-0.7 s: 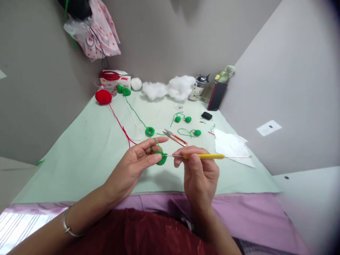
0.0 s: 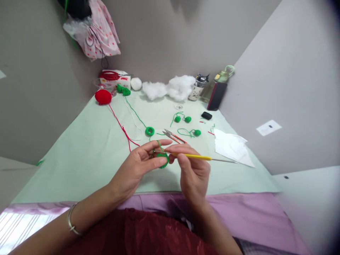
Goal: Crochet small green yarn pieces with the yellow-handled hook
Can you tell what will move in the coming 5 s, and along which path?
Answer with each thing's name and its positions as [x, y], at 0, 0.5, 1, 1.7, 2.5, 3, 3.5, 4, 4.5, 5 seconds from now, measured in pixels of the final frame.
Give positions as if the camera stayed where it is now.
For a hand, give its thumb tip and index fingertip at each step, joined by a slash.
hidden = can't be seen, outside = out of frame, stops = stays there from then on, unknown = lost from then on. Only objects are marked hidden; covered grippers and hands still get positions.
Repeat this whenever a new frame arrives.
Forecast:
yellow-handled crochet hook: [195, 157] [201, 155] [205, 156] [198, 154] [174, 190] [197, 162] [196, 154] [201, 167] [199, 154] [205, 156]
green crochet piece in progress: [163, 160] [161, 157] [160, 153] [164, 157] [163, 156] [166, 158] [164, 158] [159, 154] [162, 157] [158, 152]
right hand: [182, 152]/[173, 151] [189, 152]/[178, 151] [189, 153]/[179, 151] [184, 151]/[175, 150] [169, 167]/[162, 160] [175, 157]/[168, 153] [181, 150]/[173, 150] [180, 160]/[171, 156] [186, 152]/[175, 151] [184, 153]/[176, 150]

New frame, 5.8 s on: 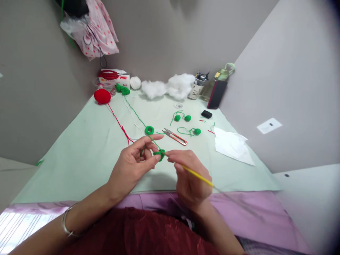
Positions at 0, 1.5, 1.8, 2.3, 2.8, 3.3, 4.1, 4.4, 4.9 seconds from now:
yellow-handled crochet hook: [198, 176] [191, 181] [207, 159] [173, 183] [196, 150] [199, 156] [204, 160] [201, 156] [195, 155]
right hand: [175, 164]/[167, 159] [171, 166]/[163, 161] [186, 156]/[176, 153] [168, 160]/[161, 154] [183, 148]/[174, 148] [184, 154]/[174, 153] [184, 156]/[175, 153] [184, 153]/[176, 152] [177, 151]/[169, 150]

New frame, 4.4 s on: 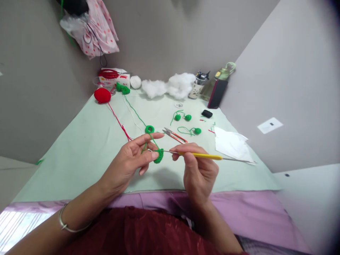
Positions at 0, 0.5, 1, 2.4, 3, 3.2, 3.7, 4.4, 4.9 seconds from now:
yellow-handled crochet hook: [202, 155] [196, 154] [193, 154] [195, 157] [195, 147] [176, 184] [205, 156] [167, 124] [164, 125]
green crochet piece in progress: [158, 156] [161, 157] [163, 157] [165, 159] [162, 156] [161, 155] [158, 152] [155, 136] [153, 138]
left hand: [164, 152]/[165, 136] [166, 153]/[168, 137] [165, 152]/[169, 139] [167, 155]/[171, 142] [166, 152]/[169, 138] [169, 152]/[169, 136] [167, 147]/[168, 135] [168, 127]/[166, 128] [163, 128]/[162, 129]
right hand: [185, 152]/[176, 151] [178, 150]/[170, 149] [180, 149]/[173, 148] [181, 153]/[171, 151] [186, 146]/[175, 147] [171, 159]/[164, 151] [182, 150]/[174, 148] [158, 121]/[155, 129] [152, 125]/[149, 127]

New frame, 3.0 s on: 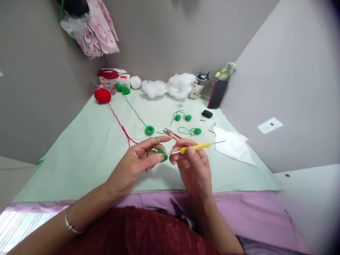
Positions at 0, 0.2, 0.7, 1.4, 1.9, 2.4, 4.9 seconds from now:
yellow-handled crochet hook: [195, 147] [176, 184] [205, 156] [167, 124] [164, 125] [164, 124] hidden
green crochet piece in progress: [163, 156] [161, 155] [159, 152] [155, 136] [153, 138] [152, 138] [149, 118]
left hand: [167, 152]/[169, 138] [169, 152]/[169, 136] [167, 147]/[168, 135] [169, 127]/[166, 128] [163, 128]/[162, 129] [162, 129]/[162, 130] [151, 109]/[158, 116]
right hand: [187, 146]/[175, 147] [171, 159]/[164, 150] [182, 150]/[174, 148] [158, 121]/[155, 129] [152, 125]/[149, 128] [153, 122]/[153, 135] unknown

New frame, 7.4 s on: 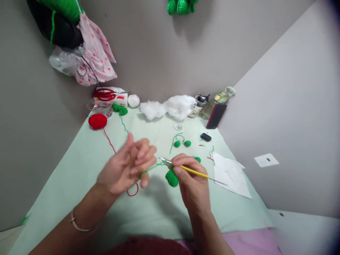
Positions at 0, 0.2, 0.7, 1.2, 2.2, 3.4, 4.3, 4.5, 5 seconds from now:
yellow-handled crochet hook: [193, 171] [184, 172] [192, 175] [195, 177] [190, 163] [170, 204] [177, 201] [167, 197] [184, 170]
green crochet piece in progress: [172, 178] [166, 181] [168, 172] [166, 177] [155, 170] [157, 170] [149, 166] [148, 163] [150, 166]
left hand: [139, 129]/[141, 159] [84, 117]/[120, 159] [169, 172]/[167, 148] [171, 180]/[162, 141] [156, 166]/[156, 148] [156, 169]/[155, 149] [148, 169]/[156, 159] [148, 165]/[154, 163] [153, 164]/[151, 149]
right hand: [173, 168]/[173, 167] [168, 169]/[168, 168] [171, 163]/[170, 163] [175, 171]/[170, 170] [180, 160]/[171, 164] [159, 176]/[151, 170] [162, 178]/[152, 172] [157, 180]/[150, 170] [167, 165]/[160, 166]

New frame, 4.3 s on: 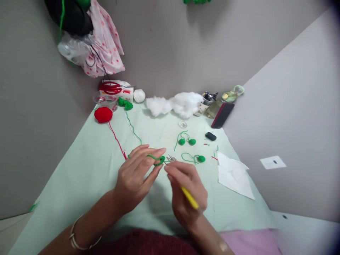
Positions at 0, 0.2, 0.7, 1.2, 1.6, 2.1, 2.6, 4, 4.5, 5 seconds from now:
yellow-handled crochet hook: [189, 197] [178, 193] [197, 166] [204, 170] [193, 166] [194, 154] [192, 157] [194, 170] [196, 167] [196, 162]
green crochet piece in progress: [159, 161] [158, 158] [159, 161] [157, 164] [161, 166] [159, 171] [162, 168] [163, 172] [161, 169] [159, 169]
left hand: [157, 164]/[167, 154] [157, 160]/[163, 159] [163, 159]/[160, 144] [162, 157]/[162, 142] [165, 162]/[162, 141] [165, 170]/[169, 147] [163, 164]/[164, 147] [164, 166]/[166, 148] [164, 164]/[166, 149] [162, 167]/[164, 152]
right hand: [172, 174]/[164, 167] [166, 176]/[161, 165] [179, 161]/[172, 162] [183, 165]/[177, 162] [175, 162]/[168, 161] [185, 155]/[179, 160] [182, 155]/[176, 158] [177, 165]/[170, 166] [179, 164]/[171, 164] [183, 160]/[174, 163]

